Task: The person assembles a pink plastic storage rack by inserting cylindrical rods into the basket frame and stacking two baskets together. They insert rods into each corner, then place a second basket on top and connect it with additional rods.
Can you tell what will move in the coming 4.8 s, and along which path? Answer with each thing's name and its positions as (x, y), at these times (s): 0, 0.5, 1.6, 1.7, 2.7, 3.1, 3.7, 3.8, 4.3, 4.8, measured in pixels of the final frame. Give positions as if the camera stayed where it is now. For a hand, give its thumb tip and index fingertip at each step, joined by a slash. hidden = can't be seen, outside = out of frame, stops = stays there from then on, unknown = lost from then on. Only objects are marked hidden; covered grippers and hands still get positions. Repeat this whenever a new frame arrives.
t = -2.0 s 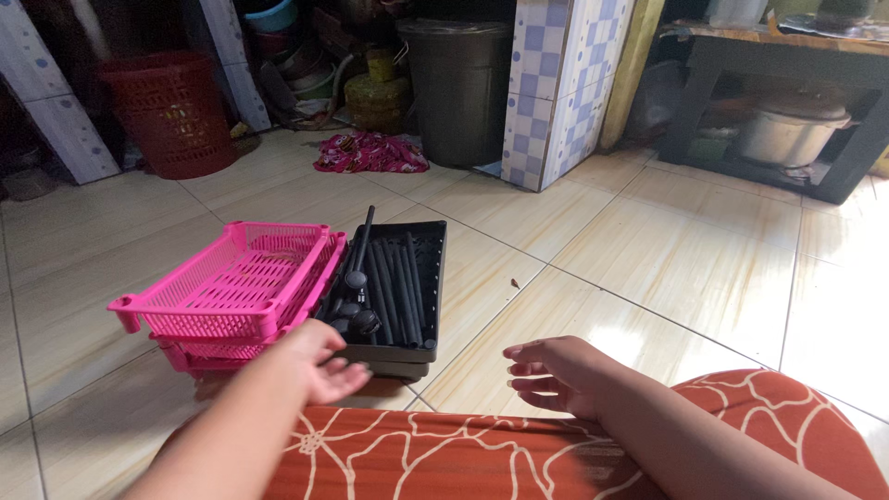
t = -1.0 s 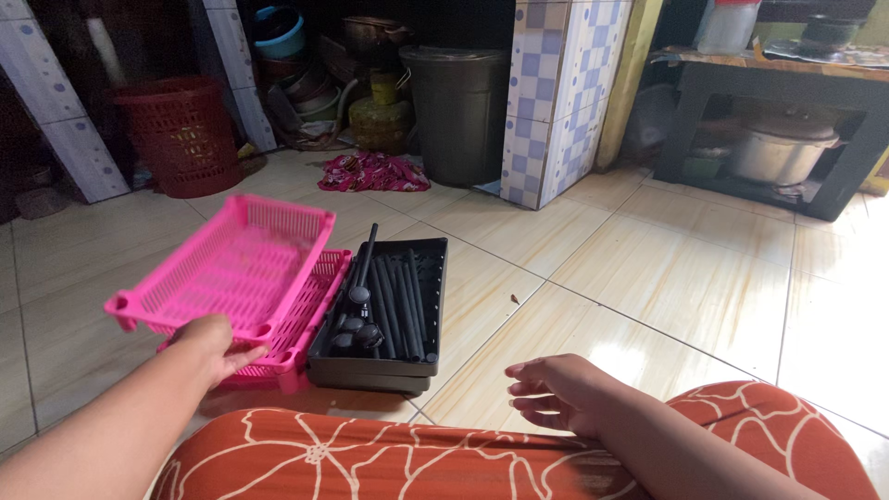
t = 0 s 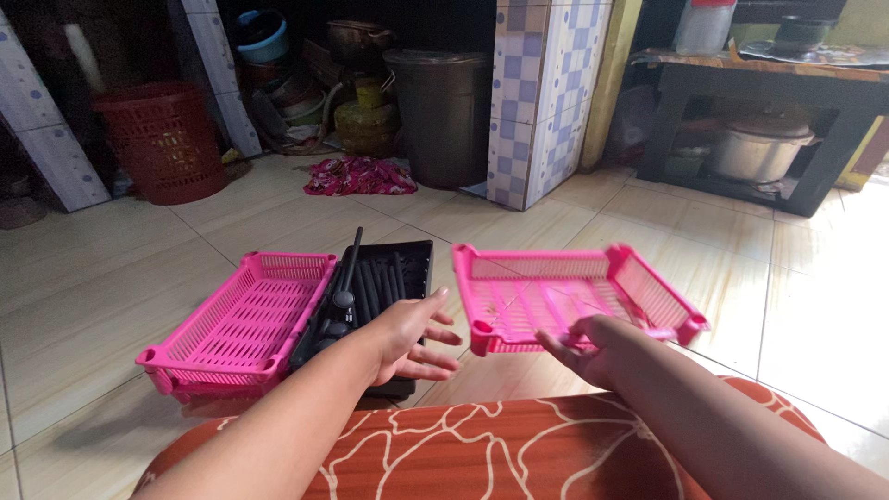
pink slotted basket with brown debris: (569, 299) (576, 334) (572, 332) (572, 332) (572, 332) (572, 332) (592, 296) (590, 296) (572, 264) (572, 264)
pink slotted basket with short legs: (247, 319) (247, 319) (255, 315) (254, 312) (395, 215) (503, 252) (523, 303) (522, 306) (555, 321) (584, 292)
left hand: (437, 295)/(447, 325) (410, 345)/(417, 363) (259, 364)/(270, 366) (253, 364)/(258, 365) (357, 303)/(378, 316) (416, 309)/(418, 327) (409, 303)/(407, 339) (403, 307)/(399, 344) (443, 329)/(448, 357) (383, 341)/(379, 389)
right hand: (570, 329)/(564, 336) (580, 343)/(576, 348) (565, 344)/(563, 355) (563, 344)/(556, 354) (526, 389)/(524, 386) (674, 276)/(627, 293) (612, 330)/(612, 351) (612, 336)/(615, 350) (632, 302)/(629, 331) (673, 296)/(678, 301)

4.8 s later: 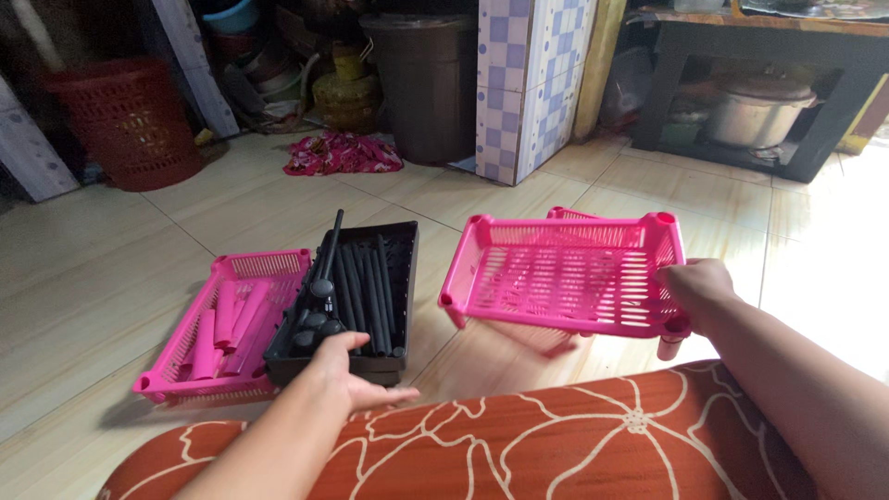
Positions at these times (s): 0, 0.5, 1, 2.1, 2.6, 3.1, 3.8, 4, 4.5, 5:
pink slotted basket with short legs: (563, 275) (529, 310) (505, 345) (440, 353) (413, 377) (448, 359) (435, 348) (434, 346) (430, 345) (422, 351)
pink slotted basket containing tubes: (229, 326) (229, 326) (229, 326) (229, 326) (229, 326) (229, 326) (196, 325) (195, 325) (174, 304) (146, 337)
black plastic trays with rods and wheels: (347, 299) (331, 294) (346, 261) (346, 248) stops
left hand: (350, 338)/(350, 387) (337, 348)/(354, 357) (316, 307)/(335, 314) (275, 258)/(257, 277) (313, 340)/(320, 359) (323, 352)/(328, 357) (219, 365)/(238, 368) (213, 366)/(217, 363) (199, 350)/(209, 347) (163, 388)/(179, 389)
right hand: (655, 274)/(660, 279) (618, 292)/(620, 298) (580, 304)/(586, 308) (515, 309)/(515, 314) (487, 337)/(487, 340) (522, 331)/(519, 325) (530, 343)/(530, 351) (528, 346)/(528, 352) (524, 356)/(527, 366) (517, 371)/(525, 370)

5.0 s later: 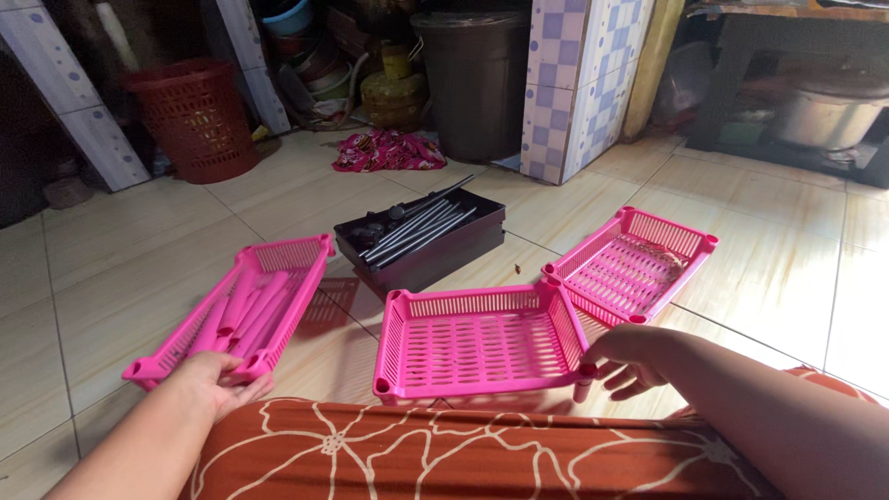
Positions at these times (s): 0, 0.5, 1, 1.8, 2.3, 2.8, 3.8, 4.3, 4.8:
pink slotted basket with short legs: (479, 344) (482, 319) (490, 292) (490, 175) (493, 194) (490, 194) (546, 218) (536, 239) (485, 205)
pink slotted basket containing tubes: (239, 312) (264, 340) (286, 354) stops
left hand: (240, 362)/(253, 364) (262, 390)/(264, 396) (373, 274)/(379, 291) (480, 264)/(492, 255) (482, 285)/(497, 276) (476, 282)/(489, 275) (545, 354)/(548, 342) (450, 138)/(501, 178) (534, 203)/(547, 225)
right hand: (577, 371)/(584, 371) (582, 302)/(578, 312) (545, 287)/(572, 257) (583, 339)/(661, 257) (563, 394)/(621, 301) (544, 393)/(576, 297) (515, 264)/(551, 204) (515, 307)/(566, 212) (541, 300)/(641, 188)

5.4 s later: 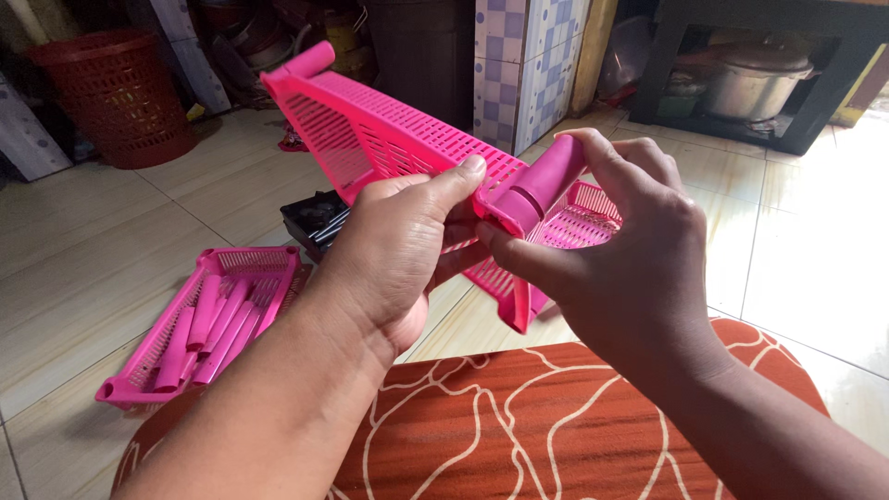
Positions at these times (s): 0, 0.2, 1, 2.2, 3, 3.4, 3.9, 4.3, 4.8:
pink slotted basket with short legs: (417, 160) (418, 166) (420, 147) (462, 129) (422, 195) (419, 178) (425, 202) (405, 169) (404, 175)
left hand: (472, 158)/(489, 194) (470, 166)/(492, 197) (480, 174)/(503, 206) (484, 294)/(476, 291) (393, 101)/(417, 136) (448, 166)/(464, 184) (463, 185)/(477, 206) (460, 215)/(463, 218) (504, 283)/(489, 277)
right hand: (497, 244)/(560, 149) (498, 242)/(552, 154) (487, 263)/(595, 179) (459, 176)/(517, 86) (448, 293)/(510, 210) (438, 278)/(515, 221) (461, 278)/(527, 253) (487, 262)/(492, 217) (418, 167)/(495, 103)

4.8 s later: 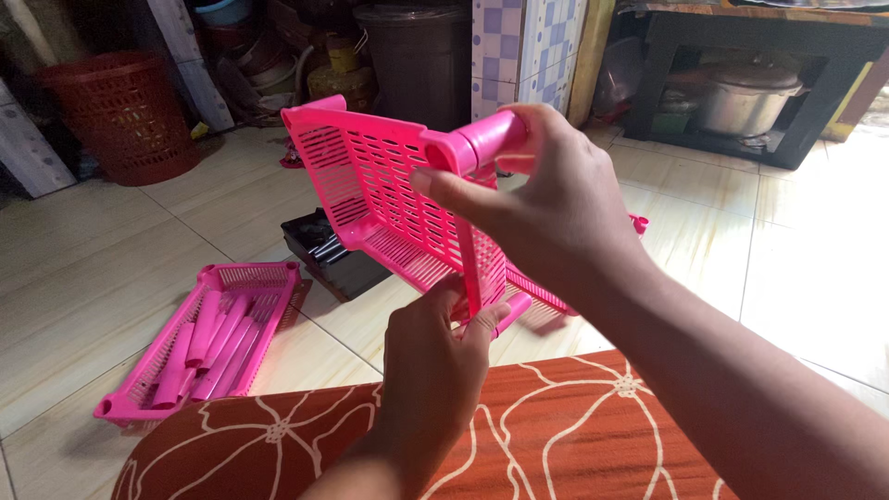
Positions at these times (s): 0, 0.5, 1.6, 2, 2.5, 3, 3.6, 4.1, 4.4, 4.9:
pink slotted basket with short legs: (410, 201) (409, 207) (426, 322) (438, 344) (441, 338) stops
pink plastic tube: (175, 364) (175, 364) (175, 364) (175, 364) (175, 364) (189, 336) (199, 298) (513, 295) (585, 299) (588, 316)
left hand: (507, 303)/(492, 298) (528, 335)/(503, 298) (329, 332)/(333, 337) (362, 358)/(359, 360) (288, 320)/(274, 322) (182, 372)/(163, 379) (194, 364)/(177, 363) (475, 344)/(481, 326) (504, 370)/(503, 351) (473, 381)/(479, 377)
right hand: (422, 193)/(496, 129) (450, 215)/(500, 136) (527, 347)/(535, 315) (520, 375)/(527, 373) (517, 397)/(526, 397) (516, 397)/(525, 392) (507, 365)/(512, 365) (521, 291)/(515, 297) (574, 289)/(584, 288) (585, 296)/(587, 308)

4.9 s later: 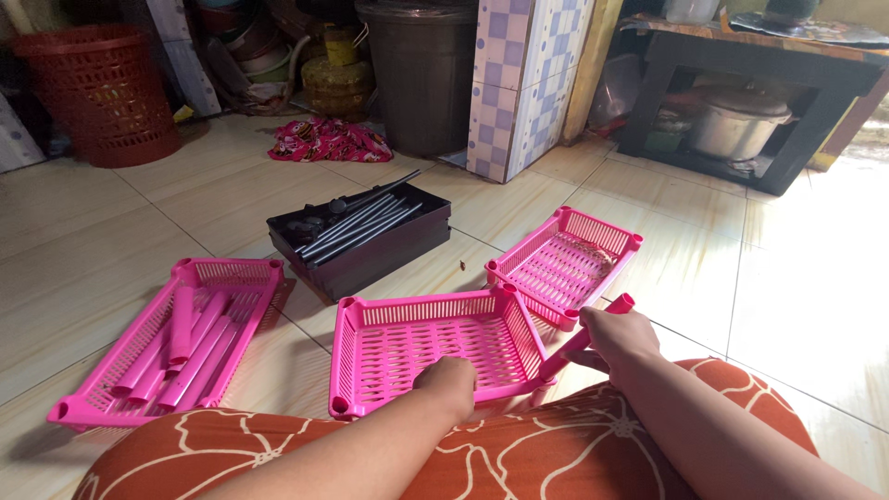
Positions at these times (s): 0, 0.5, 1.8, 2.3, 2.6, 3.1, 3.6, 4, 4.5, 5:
pink slotted basket with short legs: (433, 353) (434, 357) (431, 358) (427, 359) (423, 322) (431, 267) (458, 249) (458, 283) (445, 283) (448, 263)
pink plastic tube: (585, 337) (579, 334) (568, 339) (571, 329) (633, 275) (566, 337) (556, 290) (537, 325) (535, 322) (589, 264)
left hand: (459, 397)/(466, 393) (459, 403)/(469, 400) (456, 410)/(460, 401) (454, 414)/(462, 401) (448, 309)/(454, 318) (394, 197)/(390, 225) (486, 202)/(402, 182) (374, 185)/(420, 247) (321, 218)/(345, 232) (336, 116)/(343, 187)
right hand: (581, 316)/(582, 328) (569, 315)/(574, 329) (552, 338)/(558, 340) (557, 321)/(558, 331) (634, 261)/(634, 263) (516, 317)/(523, 302) (490, 254)/(519, 257) (476, 289)/(499, 288) (499, 217)/(498, 259) (525, 145)/(488, 196)

